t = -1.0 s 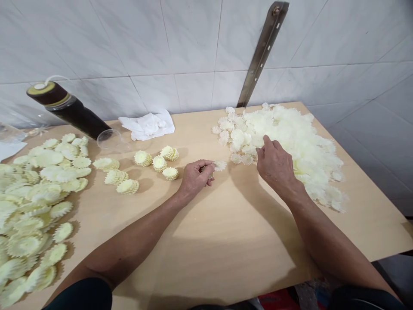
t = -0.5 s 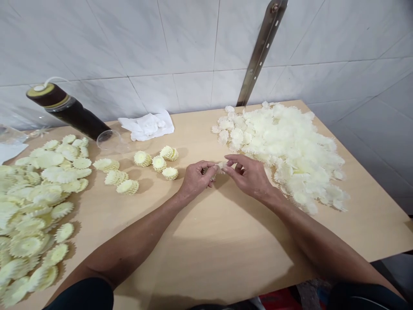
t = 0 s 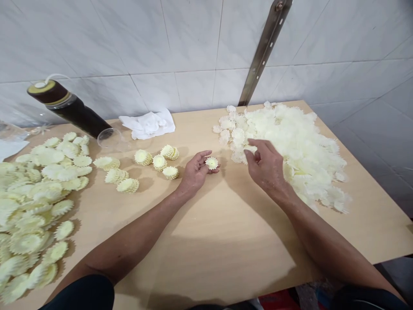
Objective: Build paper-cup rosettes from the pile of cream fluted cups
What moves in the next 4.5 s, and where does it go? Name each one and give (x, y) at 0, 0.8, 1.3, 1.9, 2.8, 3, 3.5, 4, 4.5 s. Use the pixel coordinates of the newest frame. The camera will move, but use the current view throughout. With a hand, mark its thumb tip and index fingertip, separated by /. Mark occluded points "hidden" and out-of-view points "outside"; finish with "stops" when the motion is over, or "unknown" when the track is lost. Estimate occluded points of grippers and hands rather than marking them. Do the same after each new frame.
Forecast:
small stack of cream fluted cups: (212, 163) (221, 169) (220, 166) (220, 165) (221, 166) (220, 168) (221, 170) stops
left hand: (212, 164)/(212, 153) (220, 171)/(220, 165) (221, 167)/(218, 165) (223, 167)/(218, 166) (222, 167)/(218, 164) (221, 166)/(218, 165) (222, 167)/(219, 166) stops
right hand: (245, 151)/(245, 142) (221, 168)/(220, 171) (223, 164)/(222, 164) (222, 166)/(222, 168) (235, 159)/(235, 161) (237, 160)/(238, 161) (244, 152)/(241, 150) (221, 169)/(224, 172) (224, 168)/(221, 170)

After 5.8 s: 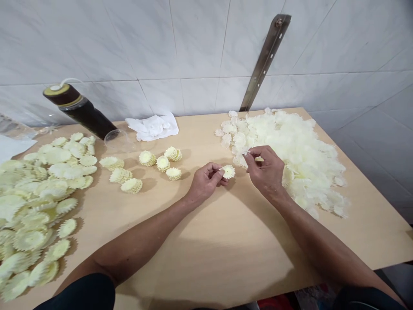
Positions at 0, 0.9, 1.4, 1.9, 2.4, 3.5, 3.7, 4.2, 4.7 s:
right hand: (249, 152)/(249, 155) (224, 170)/(227, 173) (228, 171)/(225, 176) (226, 169)/(225, 169) (235, 159)/(236, 165) (271, 146)/(264, 137) (260, 148)/(258, 147) (257, 147)/(259, 150) (225, 172)/(228, 177)

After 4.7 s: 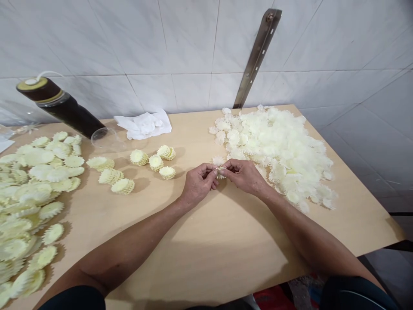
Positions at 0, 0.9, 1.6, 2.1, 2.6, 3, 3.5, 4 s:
small stack of cream fluted cups: (220, 172) (218, 170) (216, 164) (221, 170) (219, 168) stops
right hand: (219, 170)/(223, 175) (219, 166)/(228, 168) (228, 156)/(230, 164) (259, 139)/(262, 140) (225, 164)/(224, 159) (219, 167)/(221, 171) (222, 164)/(226, 164) (218, 167)/(220, 169)

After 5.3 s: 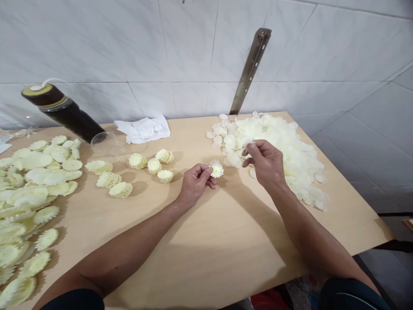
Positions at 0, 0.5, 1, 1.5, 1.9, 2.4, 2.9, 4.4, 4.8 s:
right hand: (250, 142)/(250, 146) (244, 148)/(242, 149) (225, 164)/(225, 163) (215, 170)/(218, 175) (216, 169)/(215, 179) (215, 169)/(217, 169) (215, 169)/(216, 172) (243, 153)/(241, 152) (216, 169)/(216, 172)

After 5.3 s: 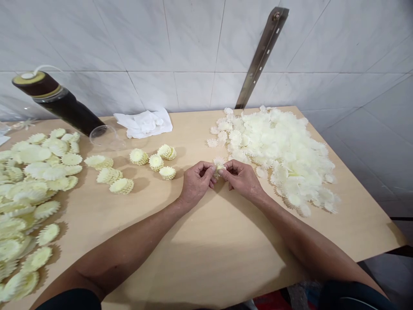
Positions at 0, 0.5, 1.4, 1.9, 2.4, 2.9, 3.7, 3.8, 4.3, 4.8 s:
right hand: (217, 170)/(223, 173) (222, 168)/(223, 176) (221, 166)/(222, 175) (224, 165)/(226, 163) (221, 168)/(221, 169) (241, 152)/(242, 158) (275, 141)/(278, 145) (277, 142)/(277, 141) (218, 168)/(225, 174) (224, 168)/(223, 174)

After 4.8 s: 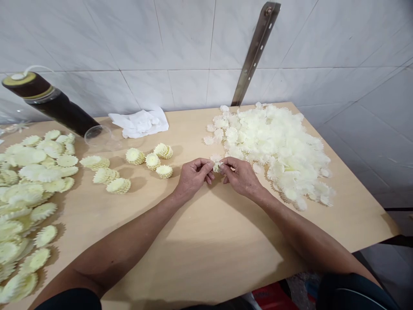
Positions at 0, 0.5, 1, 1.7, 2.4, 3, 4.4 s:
right hand: (221, 165)/(220, 171) (221, 163)/(220, 164) (218, 166)/(219, 168) (235, 154)/(231, 153) (231, 154)/(230, 158) (255, 142)/(251, 131) (215, 165)/(221, 166)

